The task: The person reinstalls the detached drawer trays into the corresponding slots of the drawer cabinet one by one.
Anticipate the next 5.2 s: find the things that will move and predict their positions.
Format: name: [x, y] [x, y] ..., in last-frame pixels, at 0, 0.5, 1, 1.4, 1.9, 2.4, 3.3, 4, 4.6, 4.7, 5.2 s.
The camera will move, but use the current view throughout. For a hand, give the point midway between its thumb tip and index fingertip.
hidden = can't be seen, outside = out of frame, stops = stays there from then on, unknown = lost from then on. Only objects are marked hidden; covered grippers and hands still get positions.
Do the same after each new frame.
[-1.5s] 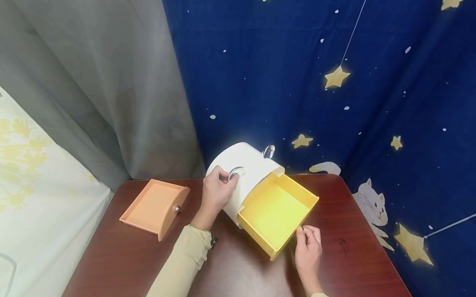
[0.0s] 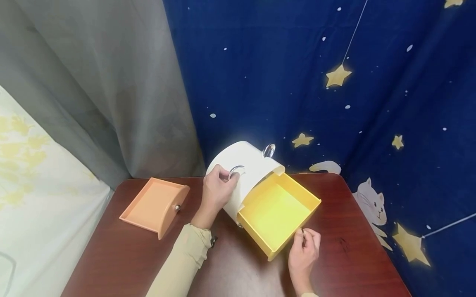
yellow drawer tray: [279, 213] [274, 209] [272, 207] [270, 206] [270, 205] [268, 203] [265, 201] [263, 201] stops
right hand: [294, 233] [285, 227] [283, 224] [281, 220] [278, 216] [275, 214] [266, 210] [260, 205] stops

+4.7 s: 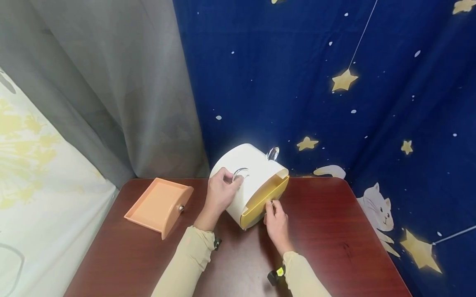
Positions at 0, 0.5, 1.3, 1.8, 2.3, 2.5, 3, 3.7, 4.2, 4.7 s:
left hand: [233, 180] [233, 180] [233, 180] [216, 188] [197, 198] [192, 203] [188, 208] [183, 211] stops
right hand: [263, 205] [262, 204] [263, 206] [278, 196] [295, 179] [296, 170] [282, 164] [282, 169] [282, 175] [285, 179]

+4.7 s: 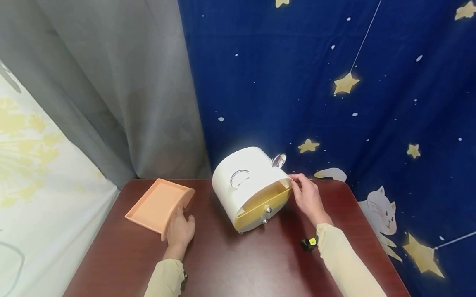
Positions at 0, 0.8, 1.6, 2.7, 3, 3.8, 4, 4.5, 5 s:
yellow drawer tray: [264, 207] [266, 213] [267, 217] [266, 217] [266, 217] [267, 218] [268, 218] [266, 217] [264, 216]
white drawer cabinet with silver ears: [251, 185] [259, 187] [265, 189] [264, 188] [265, 188] [265, 189] [266, 190] [267, 189] [271, 190]
right hand: [286, 180] [295, 190] [300, 201] [294, 174] [287, 172] [288, 176] [289, 177] [293, 182] [296, 187]

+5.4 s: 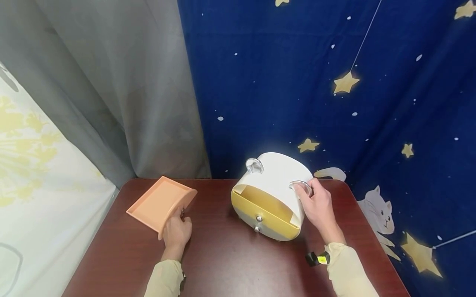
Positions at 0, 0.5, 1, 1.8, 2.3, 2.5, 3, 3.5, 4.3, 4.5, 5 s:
yellow drawer tray: [263, 213] [262, 212] [260, 208] [261, 207] stops
orange drawer tray: [161, 205] [162, 206] [161, 205] [162, 206] [162, 205] [163, 205] [167, 204] stops
left hand: [179, 212] [179, 212] [179, 212] [179, 213] [180, 213] [180, 212] [178, 216] [173, 223] [173, 224] [173, 223] [167, 221]
right hand: [297, 189] [296, 191] [295, 193] [307, 186] [306, 177] stops

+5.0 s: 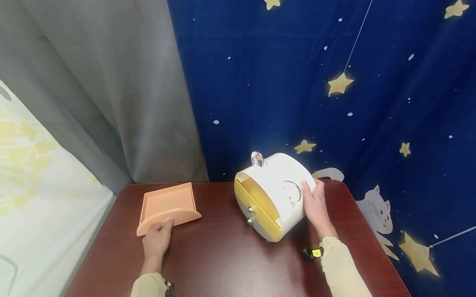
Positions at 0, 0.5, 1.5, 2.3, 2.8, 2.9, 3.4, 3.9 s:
orange drawer tray: [169, 208] [167, 209] [174, 206] [184, 197] [192, 196] [194, 196] [203, 200] [212, 204]
left hand: [165, 226] [163, 223] [162, 222] [163, 215] [169, 215] [170, 215] [177, 211] [184, 212]

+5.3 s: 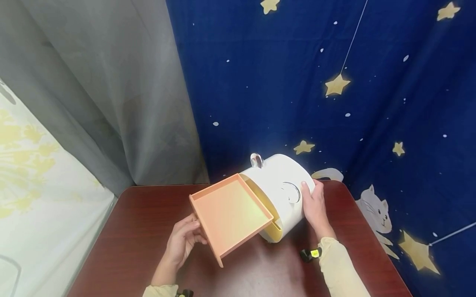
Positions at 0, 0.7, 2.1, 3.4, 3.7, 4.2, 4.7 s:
orange drawer tray: [231, 216] [236, 217] [243, 214] [248, 210] [249, 210] stops
left hand: [198, 222] [202, 228] [220, 225] [231, 218] [232, 216] [236, 214] [240, 211]

